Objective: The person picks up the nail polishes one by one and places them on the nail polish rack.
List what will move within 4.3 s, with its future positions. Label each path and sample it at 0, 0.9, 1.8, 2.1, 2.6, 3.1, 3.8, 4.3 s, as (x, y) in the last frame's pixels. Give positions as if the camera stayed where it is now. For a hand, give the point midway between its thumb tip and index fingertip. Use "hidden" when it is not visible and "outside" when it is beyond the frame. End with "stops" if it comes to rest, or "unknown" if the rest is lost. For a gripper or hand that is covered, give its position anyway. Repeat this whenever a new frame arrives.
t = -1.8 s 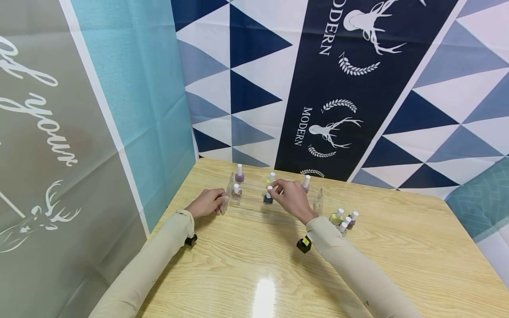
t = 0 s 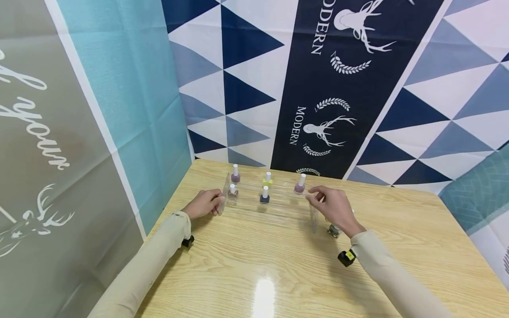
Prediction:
right hand: (316, 195) (352, 209) (362, 214) (360, 212) (359, 211) (362, 211) (366, 208) (368, 204)

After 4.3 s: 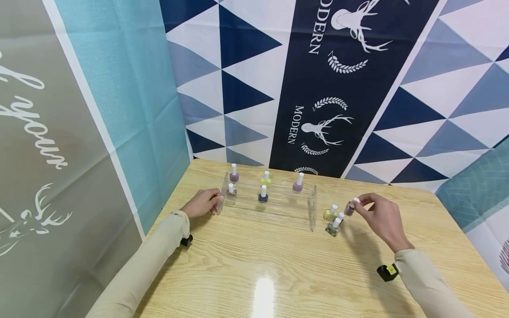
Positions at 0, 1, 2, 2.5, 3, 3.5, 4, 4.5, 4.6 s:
purple nail polish bottle: (351, 208) (340, 206) (326, 202) (318, 200) (310, 199) (305, 199) (300, 199) (297, 199) (296, 200)
right hand: (365, 203) (354, 201) (339, 197) (330, 195) (323, 193) (317, 193) (311, 193) (308, 194) (307, 195)

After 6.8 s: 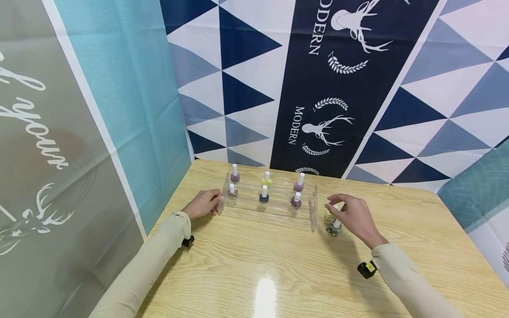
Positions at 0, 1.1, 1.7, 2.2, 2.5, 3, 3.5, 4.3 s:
gray glitter nail polish bottle: (334, 229) (334, 228) (334, 228) (334, 228) (334, 228) (335, 226) (335, 223) (332, 218)
right hand: (335, 203) (347, 221) (347, 222) (346, 222) (347, 222) (348, 220) (348, 216) (344, 212)

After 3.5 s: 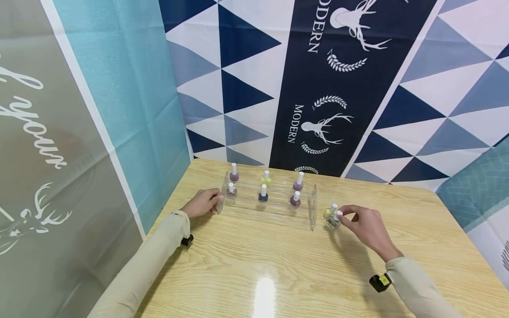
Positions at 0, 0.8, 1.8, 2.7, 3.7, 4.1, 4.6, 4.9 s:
gray glitter nail polish bottle: (334, 221) (331, 216) (318, 211) (298, 207) (272, 207) (261, 206) (250, 206) (243, 205)
right hand: (347, 214) (343, 210) (330, 206) (310, 203) (282, 202) (271, 200) (259, 201) (252, 199)

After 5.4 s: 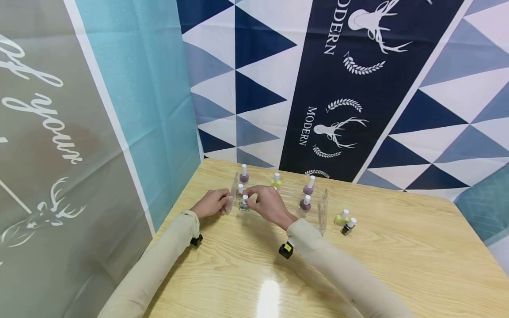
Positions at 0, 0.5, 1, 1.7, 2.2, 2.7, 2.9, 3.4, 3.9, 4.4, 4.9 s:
right hand: (253, 198) (248, 197) (246, 200) (245, 202) (251, 201) (268, 201) (277, 201) (304, 203) (330, 206) (353, 211) (362, 218)

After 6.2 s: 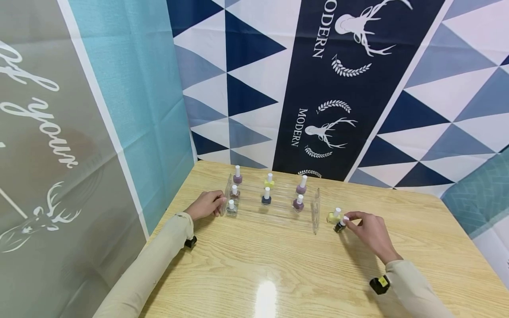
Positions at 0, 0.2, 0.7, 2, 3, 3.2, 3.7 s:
black nail polish bottle: (341, 225) (341, 226) (341, 223) (336, 222) (330, 219) (329, 218) (320, 216)
right hand: (353, 219) (354, 220) (354, 218) (350, 216) (344, 213) (342, 212) (333, 210)

